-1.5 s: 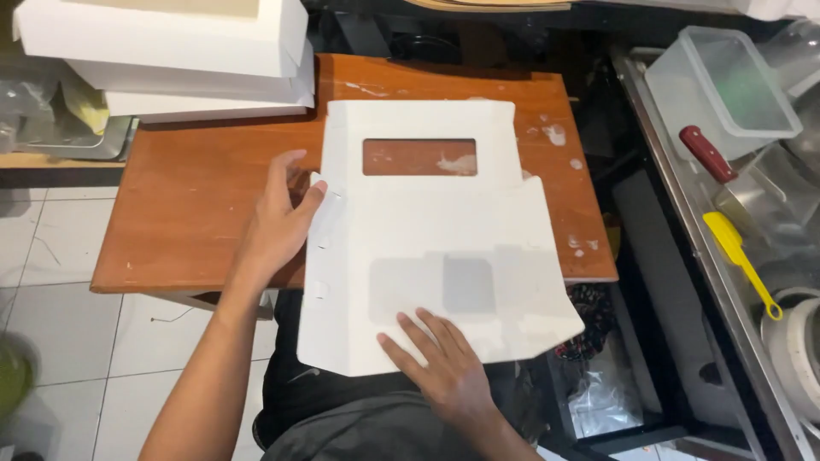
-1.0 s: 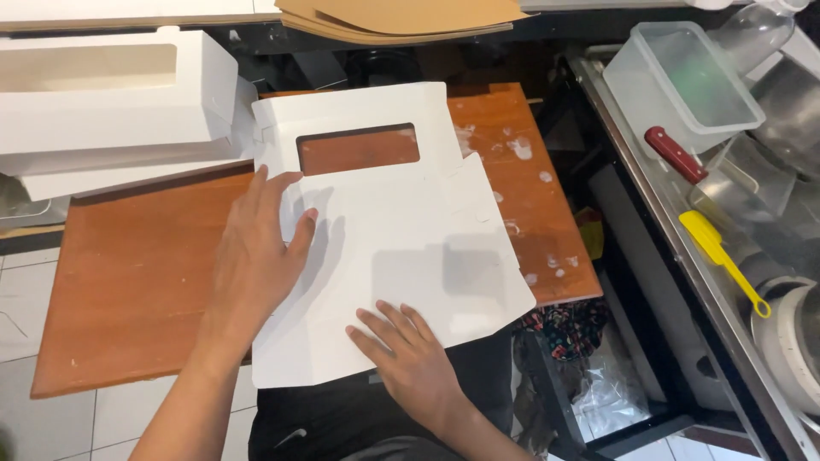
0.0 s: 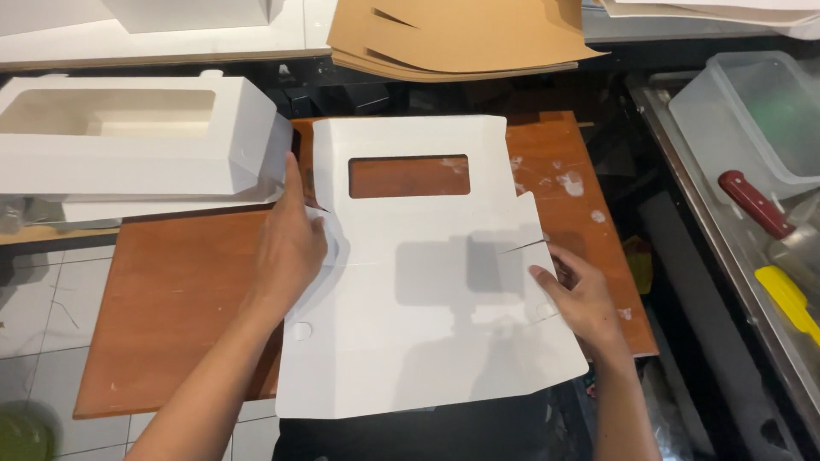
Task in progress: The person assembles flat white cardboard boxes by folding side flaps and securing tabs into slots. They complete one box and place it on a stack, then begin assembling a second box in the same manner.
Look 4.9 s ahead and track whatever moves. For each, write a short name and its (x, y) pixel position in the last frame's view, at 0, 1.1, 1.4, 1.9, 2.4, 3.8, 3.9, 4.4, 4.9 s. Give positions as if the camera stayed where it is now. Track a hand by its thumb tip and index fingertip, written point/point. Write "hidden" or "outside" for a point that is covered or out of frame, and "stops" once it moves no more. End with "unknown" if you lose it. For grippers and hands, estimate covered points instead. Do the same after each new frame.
white cardboard box with window: (416, 266) (441, 302) (438, 299) (436, 303) (427, 303) (434, 292) (435, 293) (436, 298) (418, 295)
left hand: (315, 224)/(287, 165) (345, 218)/(333, 217) (336, 221)/(330, 225) (337, 234)/(329, 237) (325, 236)/(321, 242) (351, 234)/(381, 218) (348, 236)/(372, 220) (306, 280)/(253, 241) (533, 273)/(519, 258)
right hand: (530, 268)/(533, 245) (553, 295)/(543, 258) (554, 299)/(555, 235) (564, 252)/(543, 227) (546, 264)/(540, 245) (532, 283)/(539, 247) (534, 285)/(543, 254) (541, 293)/(547, 270) (545, 285)/(544, 267)

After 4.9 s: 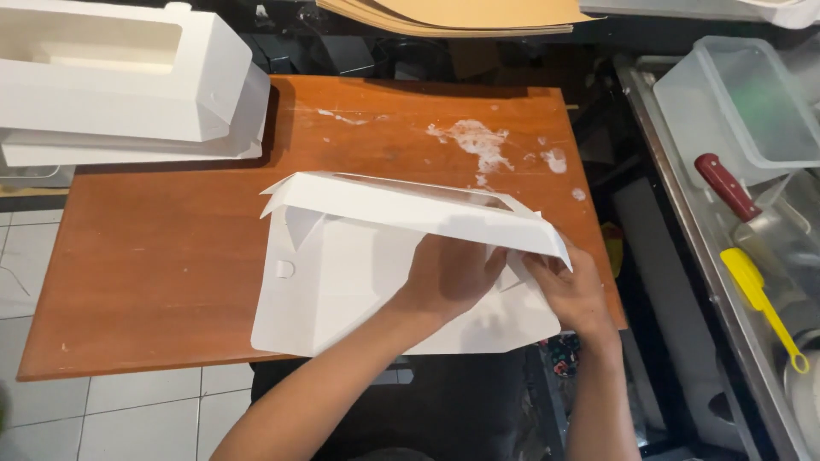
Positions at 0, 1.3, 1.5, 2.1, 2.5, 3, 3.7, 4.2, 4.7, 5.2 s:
white cardboard box with window: (395, 260) (411, 247) (408, 258) (406, 258) (403, 259) (409, 258) (407, 254) (397, 263) (417, 243) (429, 230)
left hand: (511, 239)/(498, 224) (506, 247)/(505, 212) (511, 248)/(505, 222) (502, 258)/(496, 249) (499, 256)/(493, 254) (499, 262)/(495, 249) (521, 247)/(512, 232) (515, 239)/(503, 253) (521, 230)/(509, 214) (525, 228)/(514, 215)
right hand: (522, 255)/(523, 237) (524, 244)/(522, 248) (529, 244)/(519, 248) (519, 231)/(517, 230) (522, 235)/(513, 241) (517, 233)/(519, 244) (510, 229)/(504, 233) (521, 246)/(517, 248) (534, 230)/(517, 228) (535, 209)/(523, 210)

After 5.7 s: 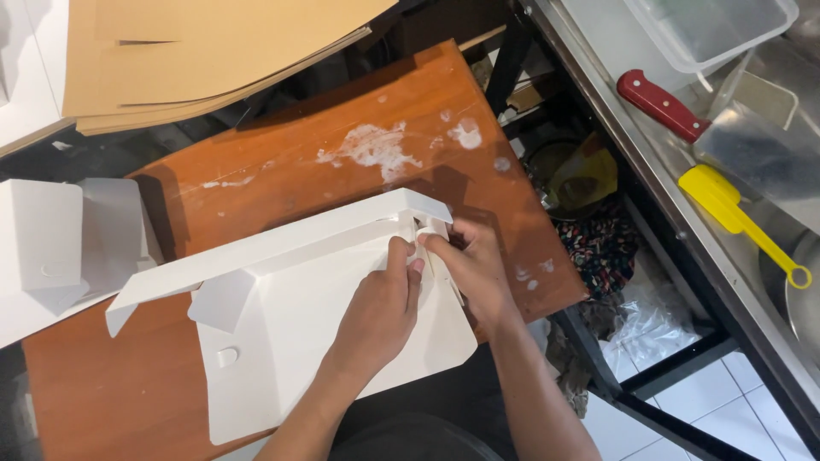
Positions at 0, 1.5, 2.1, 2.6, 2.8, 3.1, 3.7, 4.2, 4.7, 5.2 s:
white cardboard box with window: (318, 301) (324, 301) (327, 302) (330, 293) (340, 287) (335, 282) (344, 281) (349, 282) (352, 281) (355, 275)
left hand: (417, 265)/(415, 262) (423, 251)/(421, 236) (416, 235)/(422, 260) (427, 243)/(422, 220) (428, 245)/(422, 222) (439, 255)/(431, 226) (445, 251)/(444, 231) (454, 253)/(452, 240) (471, 261)/(464, 268) (462, 250)/(460, 252)
right hand: (422, 245)/(422, 244) (435, 225)/(437, 226) (419, 231)/(422, 239) (430, 219)/(430, 222) (446, 223)/(449, 224) (440, 222)/(446, 232) (467, 218)/(465, 215) (453, 226)/(464, 235) (464, 225)/(475, 236) (466, 230)/(470, 238)

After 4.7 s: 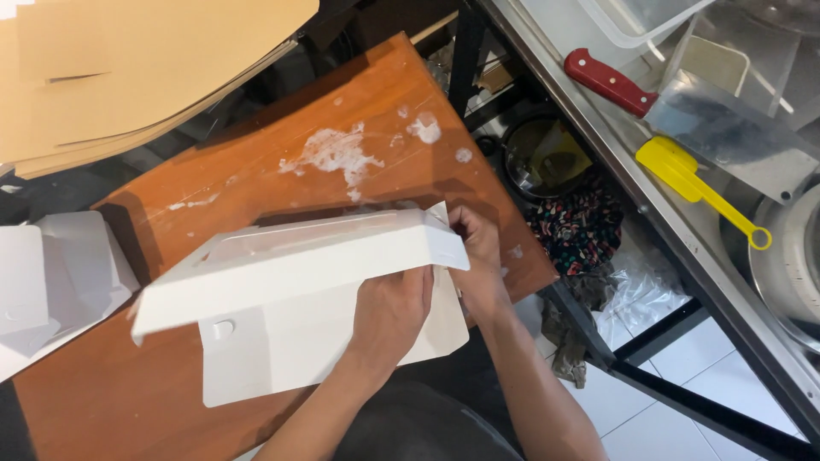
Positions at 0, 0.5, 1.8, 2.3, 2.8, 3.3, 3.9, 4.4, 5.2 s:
white cardboard box with window: (318, 292) (318, 287) (324, 280) (318, 281) (321, 276) stops
left hand: (431, 261)/(426, 268) (419, 251)/(420, 252) (412, 241)/(419, 248) (419, 229)/(424, 236) (432, 234)/(437, 244) (431, 233)/(425, 239) (429, 237)/(425, 246) (412, 233)/(423, 226) (423, 237)/(427, 237)
right hand: (423, 224)/(437, 234) (425, 229)/(431, 237) (429, 226)/(435, 236) (426, 224)/(433, 228) (428, 218)/(435, 228) (440, 215)/(443, 224) (436, 215)/(439, 221) (422, 217)/(434, 220) (429, 216)/(431, 214)

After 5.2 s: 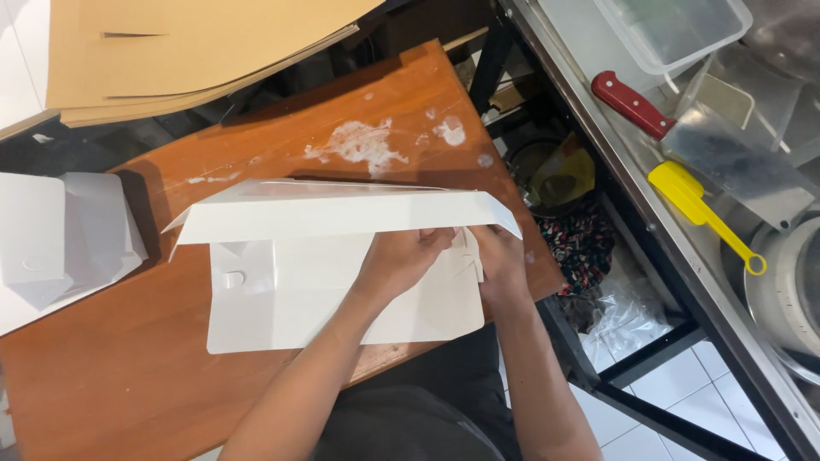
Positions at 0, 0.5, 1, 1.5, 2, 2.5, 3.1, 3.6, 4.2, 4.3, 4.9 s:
white cardboard box with window: (343, 256) (331, 258) (333, 253) (333, 251) (328, 253) (329, 248) (332, 250) (331, 244) (336, 253) (345, 252) (375, 248)
left hand: (452, 229)/(450, 232) (428, 219)/(436, 227) (437, 208)/(436, 236) (437, 216)/(427, 223) (429, 211)/(428, 209) (431, 224)/(428, 212) (438, 235)/(435, 229) (443, 236)/(442, 216) (414, 269)/(431, 237) (358, 279)/(373, 246) (249, 266)/(257, 274)
right hand: (456, 211)/(455, 210) (447, 210)/(453, 217) (440, 206)/(448, 207) (440, 204)/(444, 208) (439, 203)/(439, 208) (438, 212)/(443, 217) (446, 211)/(446, 212) (448, 211)/(446, 220) (454, 234)/(455, 228) (456, 231)/(450, 207) (296, 315)/(333, 314)

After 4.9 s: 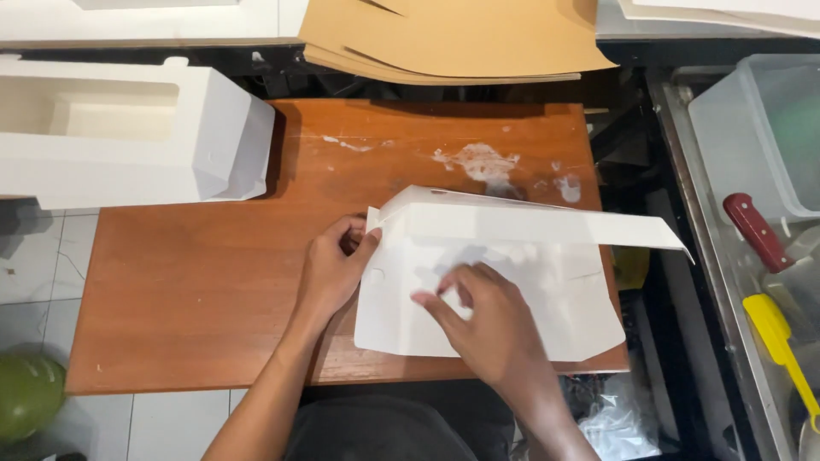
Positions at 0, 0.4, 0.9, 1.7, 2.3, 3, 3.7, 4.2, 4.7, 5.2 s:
white cardboard box with window: (493, 262) (487, 250) (487, 257) (462, 261) (442, 261) (426, 263) (401, 263) (399, 251) (395, 234) (426, 233)
left hand: (374, 232)/(375, 241) (374, 239)/(377, 236) (389, 232)/(385, 233) (376, 241)/(379, 236) (376, 233)/(382, 228) (371, 226)/(374, 223) (346, 227)/(341, 227) (338, 221)/(335, 223) (324, 210)/(329, 219) (346, 226)/(347, 205)
right hand: (417, 293)/(444, 306) (394, 219)/(408, 218) (435, 236)/(442, 233) (413, 239)/(422, 233) (389, 233)/(399, 222) (364, 227)/(375, 212) (351, 219)/(356, 225) (344, 207)/(349, 214) (357, 211)/(355, 215) (381, 209)/(385, 214)

